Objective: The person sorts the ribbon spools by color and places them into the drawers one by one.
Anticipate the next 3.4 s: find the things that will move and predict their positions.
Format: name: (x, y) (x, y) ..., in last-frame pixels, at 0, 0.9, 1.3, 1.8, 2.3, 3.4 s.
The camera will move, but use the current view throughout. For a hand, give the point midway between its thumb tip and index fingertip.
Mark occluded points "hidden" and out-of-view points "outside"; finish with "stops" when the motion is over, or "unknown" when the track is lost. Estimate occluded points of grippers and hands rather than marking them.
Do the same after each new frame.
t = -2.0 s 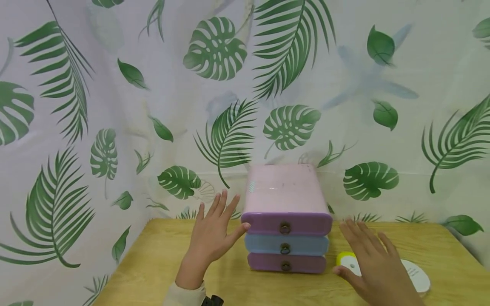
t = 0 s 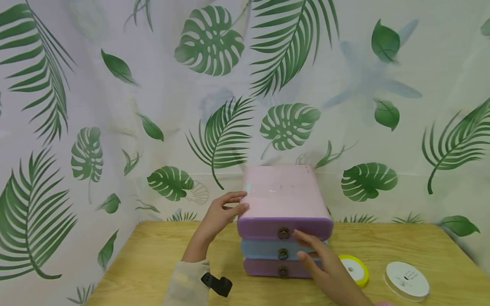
purple drawer: (285, 229) (285, 229) (284, 229) (284, 230) (287, 238) (289, 255)
right hand: (298, 233) (292, 230) (285, 228) (286, 229) (288, 239) (291, 262)

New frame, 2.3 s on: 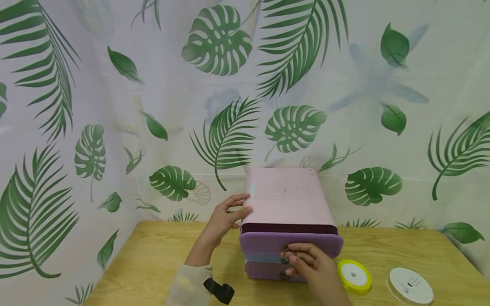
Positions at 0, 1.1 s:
purple drawer: (291, 241) (294, 258)
right hand: (292, 242) (295, 265)

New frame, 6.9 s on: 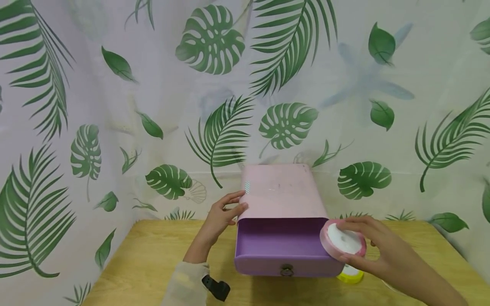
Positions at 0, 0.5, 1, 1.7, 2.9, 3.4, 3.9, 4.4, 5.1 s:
purple drawer: (288, 254) (288, 254) (288, 254) (288, 254) (288, 254) (288, 254) (288, 255) (288, 249) (285, 232)
pink ribbon spool: (342, 240) (314, 232) (299, 234) (288, 246) (288, 246) (288, 246) (288, 246) (288, 246) hidden
right hand: (337, 235) (310, 230) (297, 231) (293, 234) (315, 271) (304, 273) (290, 270) (289, 258) (285, 231)

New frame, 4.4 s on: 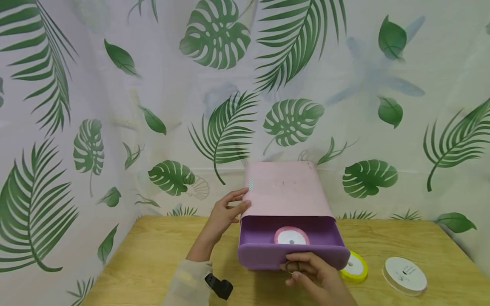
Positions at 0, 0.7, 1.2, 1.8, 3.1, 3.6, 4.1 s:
purple drawer: (292, 247) (289, 230) (288, 224) stops
right hand: (293, 256) (289, 230) (288, 223) (296, 238) (284, 243) (284, 247) (287, 251)

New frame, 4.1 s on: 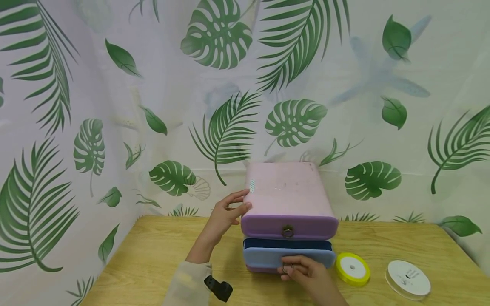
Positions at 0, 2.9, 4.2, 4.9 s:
light blue drawer: (289, 256) (290, 275) stops
right hand: (288, 253) (357, 265) (346, 260) (347, 259)

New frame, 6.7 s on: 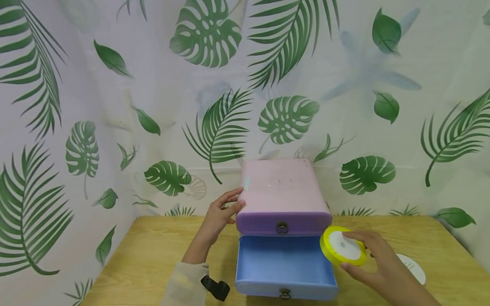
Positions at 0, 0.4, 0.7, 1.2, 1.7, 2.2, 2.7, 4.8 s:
yellow ribbon spool: (343, 247) (324, 250) (313, 252) (299, 255) (290, 258) (287, 258) (281, 269) (281, 269)
right hand: (340, 241) (323, 244) (313, 246) (301, 250) (292, 253) stops

